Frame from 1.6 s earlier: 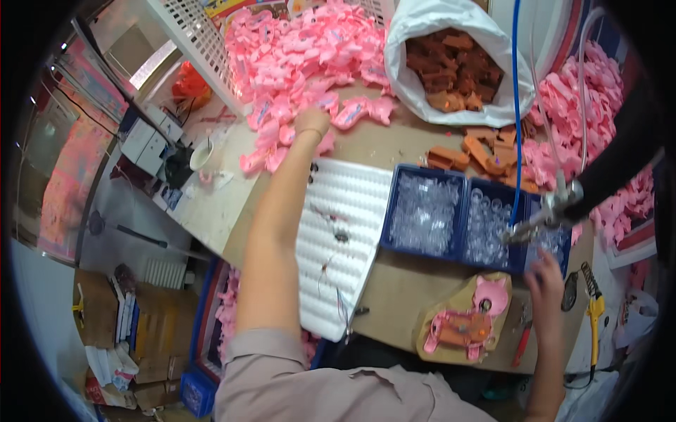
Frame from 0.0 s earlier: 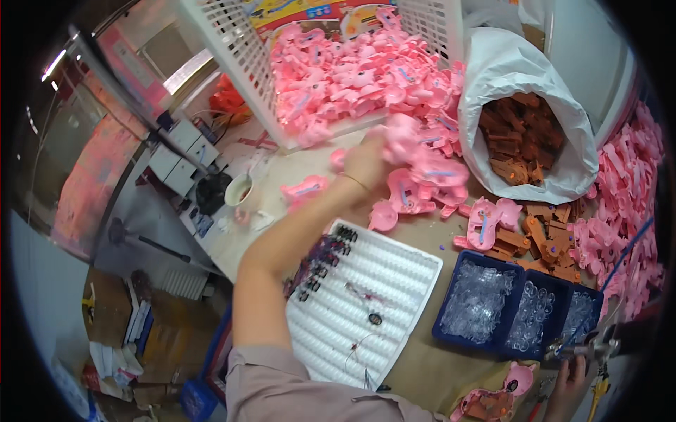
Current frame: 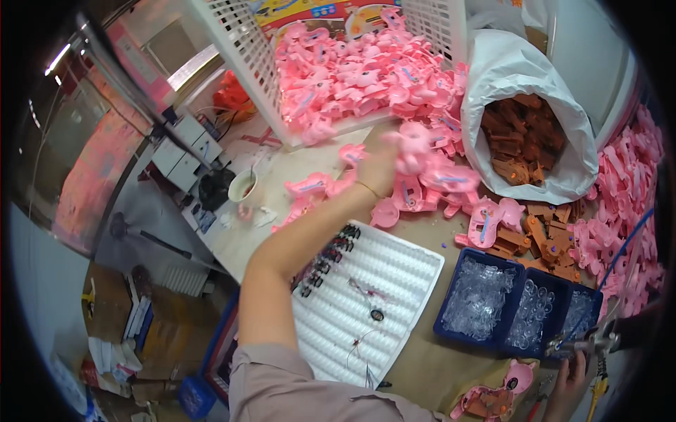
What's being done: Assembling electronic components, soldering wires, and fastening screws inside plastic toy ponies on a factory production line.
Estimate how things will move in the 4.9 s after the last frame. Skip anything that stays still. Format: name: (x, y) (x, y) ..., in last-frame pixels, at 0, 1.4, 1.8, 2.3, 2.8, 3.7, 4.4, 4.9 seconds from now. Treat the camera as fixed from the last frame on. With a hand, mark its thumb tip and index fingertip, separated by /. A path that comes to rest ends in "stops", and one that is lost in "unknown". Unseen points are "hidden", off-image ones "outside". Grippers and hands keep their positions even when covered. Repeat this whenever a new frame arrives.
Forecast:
pink pony shell half with cream lever: (413, 146) (382, 285) (448, 361) (469, 376) (479, 381) (481, 388) (512, 411) (494, 402)
small clear plastic dome: hidden (504, 411) (507, 410) (494, 416) (490, 416) (482, 405) hidden hidden
left hand: (399, 158)/(396, 147) (369, 304)/(375, 281) (433, 383)/(441, 353) (463, 382)/(467, 371) (470, 401)/(472, 384) (474, 409)/(473, 397) (487, 408)/(505, 400) (467, 412)/(462, 418)
right hand: (568, 366)/(575, 355) (499, 419)/(512, 408) (507, 421)/(515, 411) (497, 417)/(497, 414) (493, 420)/(493, 415) (483, 411)/(491, 409) (521, 408)/(527, 384) (493, 417)/(495, 394)

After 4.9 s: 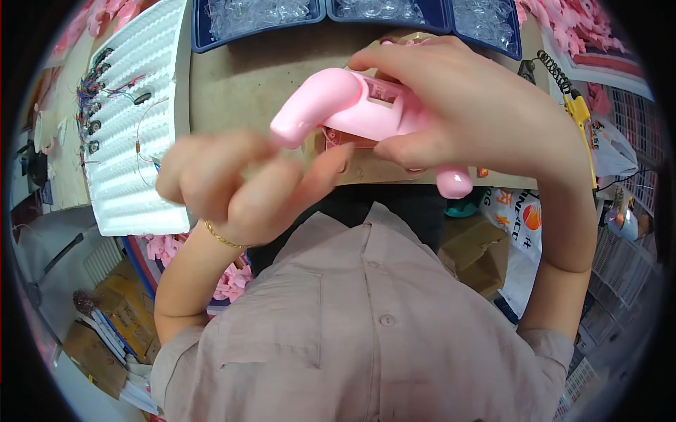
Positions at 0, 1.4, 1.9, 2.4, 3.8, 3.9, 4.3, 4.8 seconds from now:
pink pony shell half with cream lever: (380, 105) (420, 91) (403, 115) (403, 116) (406, 116) (408, 117) (401, 114) (400, 108)
left hand: (327, 147)/(299, 156) (368, 174)/(392, 141) (291, 168)/(298, 141) (322, 138)/(304, 89) (391, 154)/(392, 99) (393, 156)/(392, 102) (387, 151)/(412, 94) (407, 142)/(397, 104)
right hand: (401, 140)/(372, 91) (408, 125)/(389, 60) (411, 149)/(362, 87) (415, 155)/(361, 94) (396, 38)/(399, 35) (393, 37)/(399, 35) outside/(502, 6) unknown

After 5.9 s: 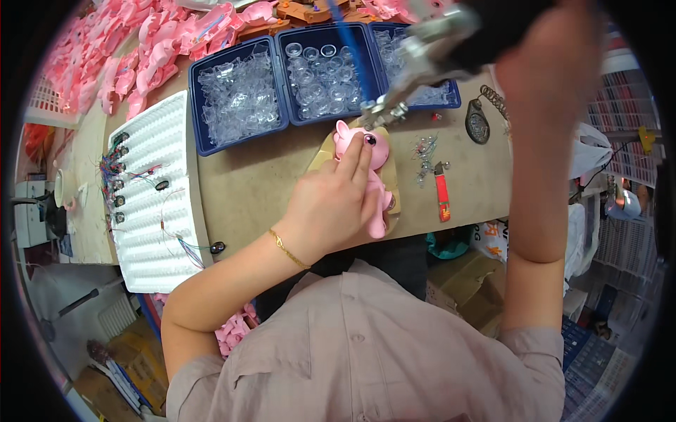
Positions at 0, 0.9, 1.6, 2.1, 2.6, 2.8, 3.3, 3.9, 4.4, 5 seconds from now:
black pneumatic screwdriver with blue hose: (475, 37) (574, 157) (484, 225) (381, 117) (489, 33) (382, 66) (320, 140) (328, 237) (178, 315) (328, 36)
left hand: (371, 189)/(366, 146) (357, 186)/(360, 144) (356, 182)/(366, 143) (252, 87)/(254, 84) (236, 59)/(243, 54) (243, 159)/(245, 138) (336, 264)/(340, 250) (338, 265)/(338, 259) (333, 266)/(334, 262) (325, 230)/(323, 189)

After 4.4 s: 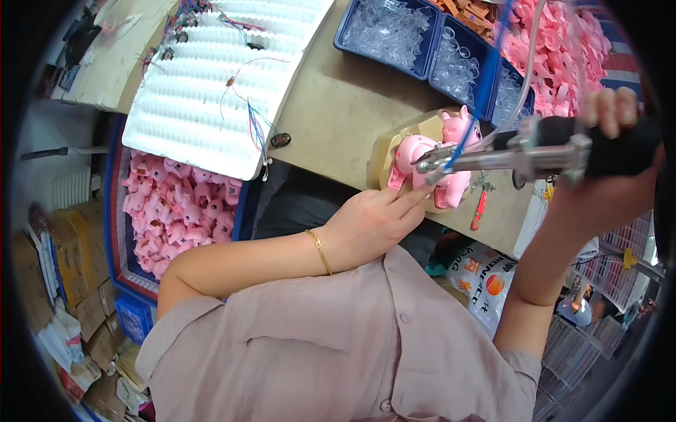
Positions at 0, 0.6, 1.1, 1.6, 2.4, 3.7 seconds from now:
pink pony shell half with cream lever: (435, 158) (444, 163) (424, 162) (423, 161) (423, 157) (384, 151)
pink pony shell half with wired gearbox: hidden (446, 180) (432, 181) (430, 183) (424, 178) (406, 167)
black pneumatic screwdriver with blue hose: (565, 150) (572, 65) stops
left hand: (400, 220)/(407, 216) (446, 180)/(456, 147) (426, 180)/(446, 131) (423, 177)/(444, 140) (420, 181)/(440, 157) (406, 178)/(398, 150)

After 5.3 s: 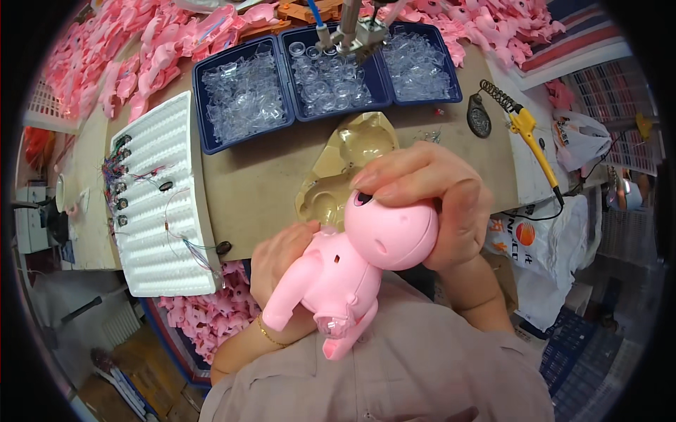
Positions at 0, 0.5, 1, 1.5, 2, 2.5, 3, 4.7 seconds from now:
pink pony shell half with cream lever: (343, 264) (318, 251) (221, 336) hidden hidden hidden hidden hidden
pink pony shell half with wired gearbox: (364, 290) (345, 264) (228, 352) hidden hidden hidden hidden hidden
empty pink pony shell half: hidden hidden hidden hidden hidden (461, 28) (353, 188) (349, 172)
orange plastic gearbox: hidden hidden hidden hidden hidden (327, 8) (223, 71) (371, 195)
left hand: (332, 254)/(327, 235) (268, 239)/(351, 233) (205, 332)/(217, 319) (252, 323)/(250, 320) (206, 153)/(211, 145) (331, 24)/(320, 21) (198, 56)/(231, 50) (345, 213)/(342, 185)
right hand: (471, 194)/(379, 199) (378, 288)/(347, 146) (352, 243)/(332, 185) (419, 139)/(413, 139) (422, 20)/(434, 24) (472, 6)/(467, 13) (397, 216)/(383, 196) (392, 240)/(384, 132)

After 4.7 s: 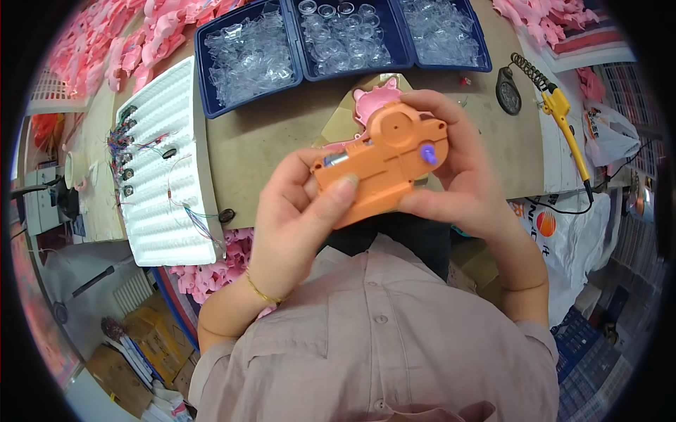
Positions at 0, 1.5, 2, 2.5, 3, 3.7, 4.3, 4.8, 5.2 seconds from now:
orange plastic gearbox: (380, 164) (384, 161) (367, 167) (353, 167) (365, 156) (383, 140) stops
colored wire harness with small speaker: (190, 211) (190, 211) (190, 217) (298, 185) (334, 179) (321, 178) (317, 176) (313, 176) (303, 183)
left hand: (349, 182)/(349, 150) (340, 194)/(331, 163) (179, 220)/(175, 217) (299, 208)/(276, 153) (330, 206)/(330, 175) (296, 189)/(312, 167) (291, 188)/(307, 166) (292, 169)/(309, 165) (289, 188)/(302, 167)
right hand: (402, 218)/(399, 91) (431, 146)/(413, 114) (407, 169)/(390, 160) (371, 192)/(354, 181) (341, 162)/(340, 168) (330, 167)/(325, 168) (329, 172)/(323, 170) (330, 177)/(323, 165) (290, 150)/(278, 139)

